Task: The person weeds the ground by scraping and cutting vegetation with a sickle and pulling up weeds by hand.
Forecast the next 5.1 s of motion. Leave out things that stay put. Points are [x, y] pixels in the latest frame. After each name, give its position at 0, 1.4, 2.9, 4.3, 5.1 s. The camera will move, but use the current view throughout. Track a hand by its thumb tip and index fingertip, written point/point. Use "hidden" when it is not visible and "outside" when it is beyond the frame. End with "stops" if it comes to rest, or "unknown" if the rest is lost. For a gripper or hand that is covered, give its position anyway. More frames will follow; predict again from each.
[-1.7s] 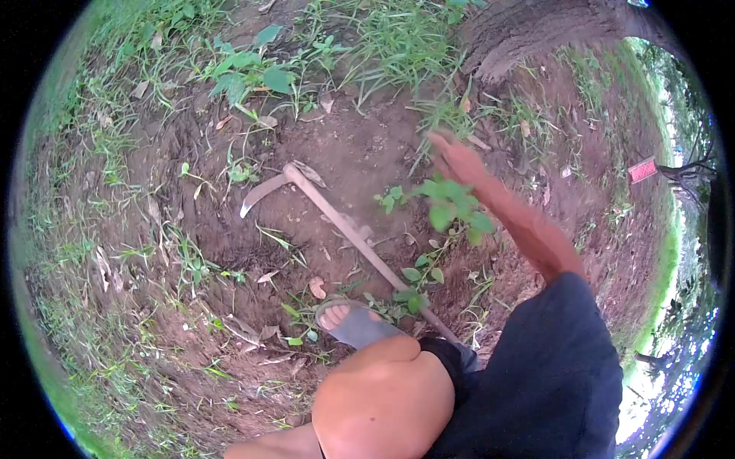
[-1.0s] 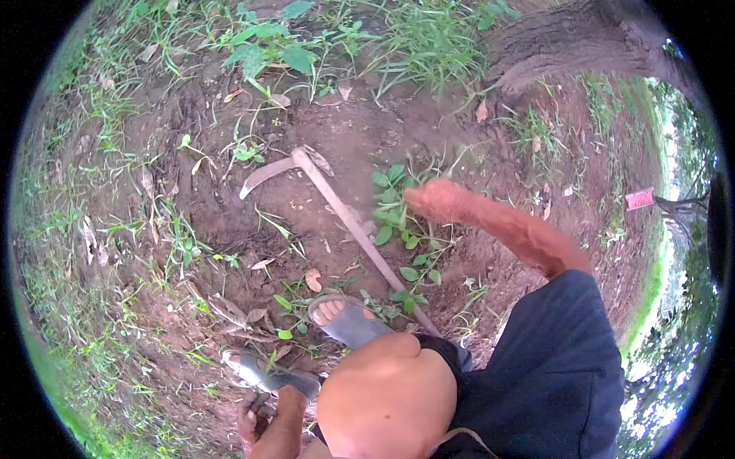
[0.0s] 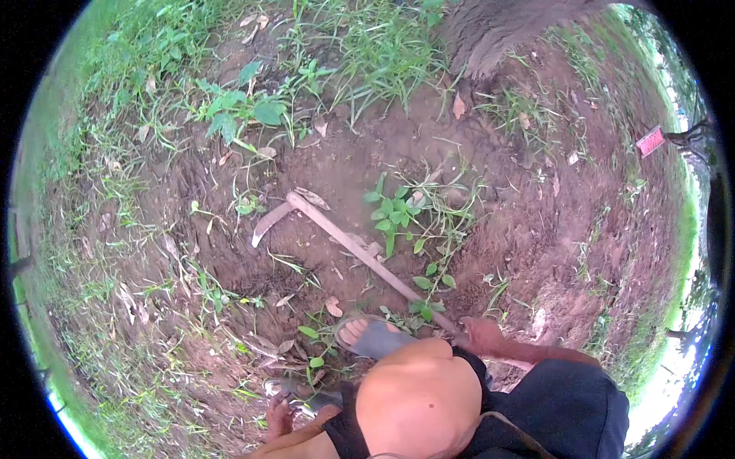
long wooden-handled sickle: [362, 255] [456, 218] [467, 218] [472, 205] [426, 186]
clump of long grass: [388, 57] [388, 57] [388, 57] [387, 56] [350, 80]
left hand: [284, 401]/[285, 391] [242, 384]/[238, 362] [240, 377]/[236, 355] [243, 378]/[235, 359] [239, 392]/[230, 374]
right hand: [458, 341]/[465, 323] [488, 307]/[482, 326] [485, 273]/[475, 287] [482, 314]/[476, 321] [445, 263]/[451, 272]

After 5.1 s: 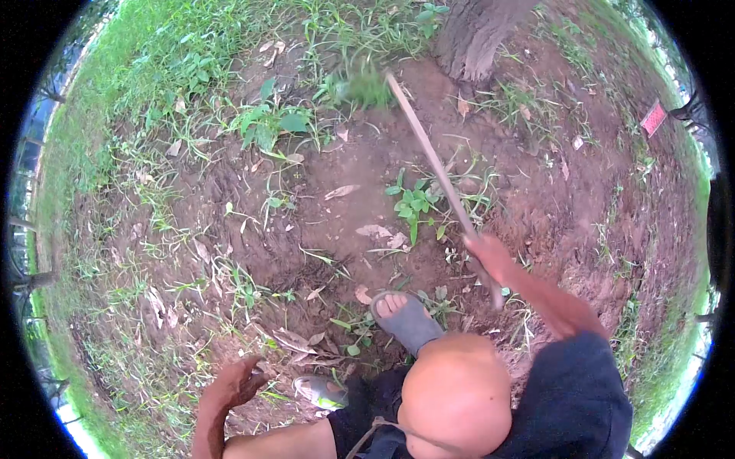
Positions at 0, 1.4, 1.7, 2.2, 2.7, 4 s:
long wooden-handled sickle: [441, 174] [451, 135] [449, 127] [443, 98] [433, 131] [427, 89]
clump of long grass: [364, 88] [388, 163] stops
left hand: [267, 378]/[258, 362] [262, 372]/[256, 355] [262, 360]/[256, 342] [260, 362]/[254, 346] [259, 355]/[254, 341] [251, 364]/[246, 348]
right hand: [466, 241]/[473, 251] [456, 156]/[452, 163] [453, 143]/[448, 144] [444, 109]/[440, 114] [453, 151]/[447, 154] [427, 106]/[421, 107]

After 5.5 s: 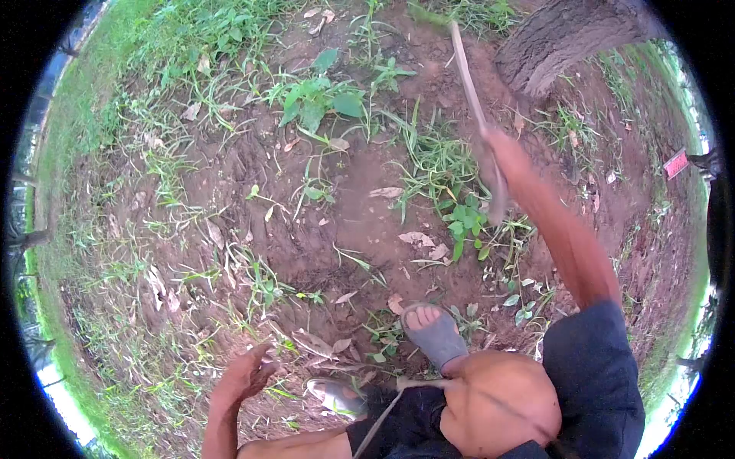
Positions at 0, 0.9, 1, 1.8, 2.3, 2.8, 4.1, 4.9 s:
long wooden-handled sickle: [475, 110] [477, 160] [499, 186] [456, 130] [474, 196] [430, 162] [378, 125] [395, 151]
bunch of broad-leaved weeds: [318, 98] [318, 98] [318, 98] [318, 98] [318, 98] [314, 81] [271, 66] [339, 182]
left hand: [277, 365]/[269, 345] [276, 379]/[267, 361] [280, 380]/[273, 361] [294, 362]/[286, 340] [291, 375]/[283, 356] [298, 363]/[294, 338] [285, 374]/[277, 353] [291, 367]/[281, 345]
right hand: [484, 134]/[473, 138] [509, 212]/[501, 186] [542, 259]/[537, 231] [470, 159]/[465, 135] [517, 284]/[518, 258] [464, 213]/[459, 183] [400, 173]/[404, 143] [429, 210]/[432, 186]

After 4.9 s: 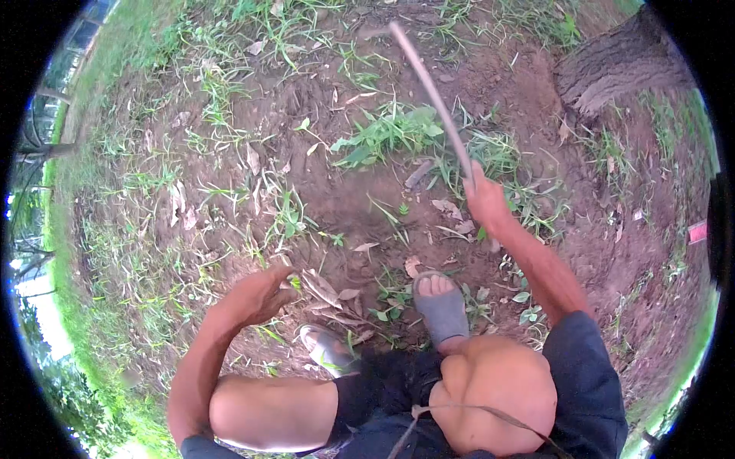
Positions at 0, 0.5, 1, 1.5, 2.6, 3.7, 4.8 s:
long wooden-handled sickle: [447, 120] [463, 112] [466, 126] [473, 154] [488, 218] [514, 104] [422, 293]
bunch of broad-leaved weeds: [388, 133] [388, 133] [388, 133] [388, 133] [351, 187] [412, 205] [308, 302]
left hand: [296, 294]/[293, 272] [303, 288]/[303, 267] [301, 288]/[302, 266] [299, 275]/[301, 241] [324, 202]/[321, 197] [371, 244]/[378, 224] [262, 300]/[257, 298]
right hand: [467, 183]/[474, 162] [478, 178]/[487, 157] [479, 185]/[483, 168] [512, 240]/[516, 216] [535, 309]/[541, 286] [515, 163]/[520, 154] [519, 320]/[519, 302]

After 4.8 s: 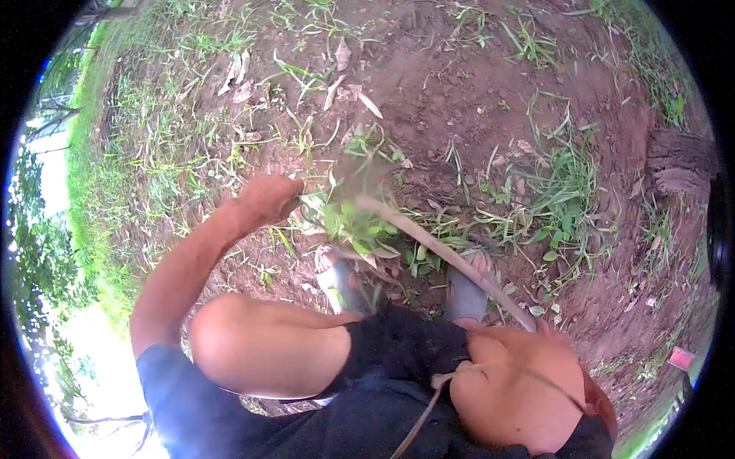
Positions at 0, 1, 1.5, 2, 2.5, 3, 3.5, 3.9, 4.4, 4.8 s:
long wooden-handled sickle: [456, 262] [419, 126] [472, 184] [329, 91] [362, 160] [381, 144] [373, 71] [388, 64] [388, 81] [378, 87]
left hand: [298, 201]/[293, 196] [320, 218]/[324, 206] [336, 243]/[325, 224] stops
right hand: [531, 332]/[538, 315] [474, 221]/[482, 193] [521, 298]/[525, 272] [392, 158]/[397, 129] [445, 240]/[443, 200] [450, 239]/[459, 220] [426, 140]/[451, 161] [426, 119]/[441, 121] [452, 168]/[473, 166] [443, 171]/[454, 143]

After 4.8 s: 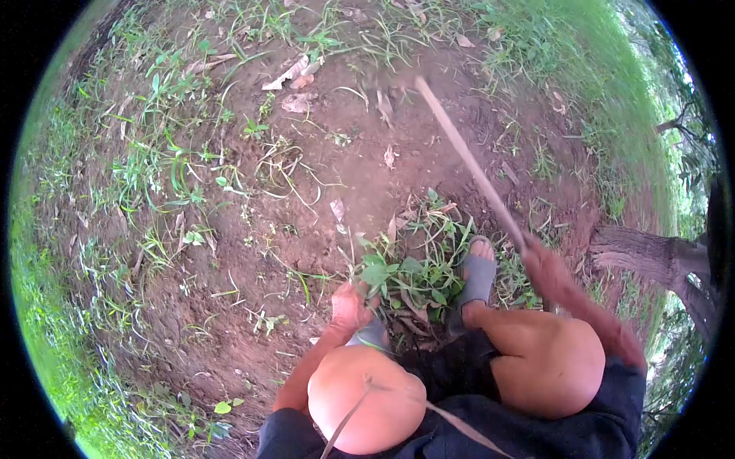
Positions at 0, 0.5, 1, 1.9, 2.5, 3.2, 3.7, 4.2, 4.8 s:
long wooden-handled sickle: [480, 177] [460, 139] [436, 117] [485, 149] [497, 94] [553, 168] [567, 154] [544, 170] [517, 154]
bunch of broad-leaved weeds: [390, 271] [386, 272] [388, 273] [383, 275] [389, 256] [470, 222] [501, 189] [471, 173] [475, 168]
left hand: [376, 296]/[369, 281] [378, 296]/[370, 280] [377, 297]/[370, 279] [372, 297]/[369, 277] [385, 276]/[372, 265] [469, 290]/[457, 281] [490, 201]/[479, 194] [440, 174]/[439, 163] [441, 171]/[442, 160]
right hand: [525, 256]/[524, 237] [513, 189]/[505, 176] [472, 155]/[468, 150] [528, 218]/[524, 196] [514, 121]/[506, 118] [568, 221]/[565, 227] [583, 200]/[577, 186] [585, 241]/[576, 229] [574, 224]/[568, 215]

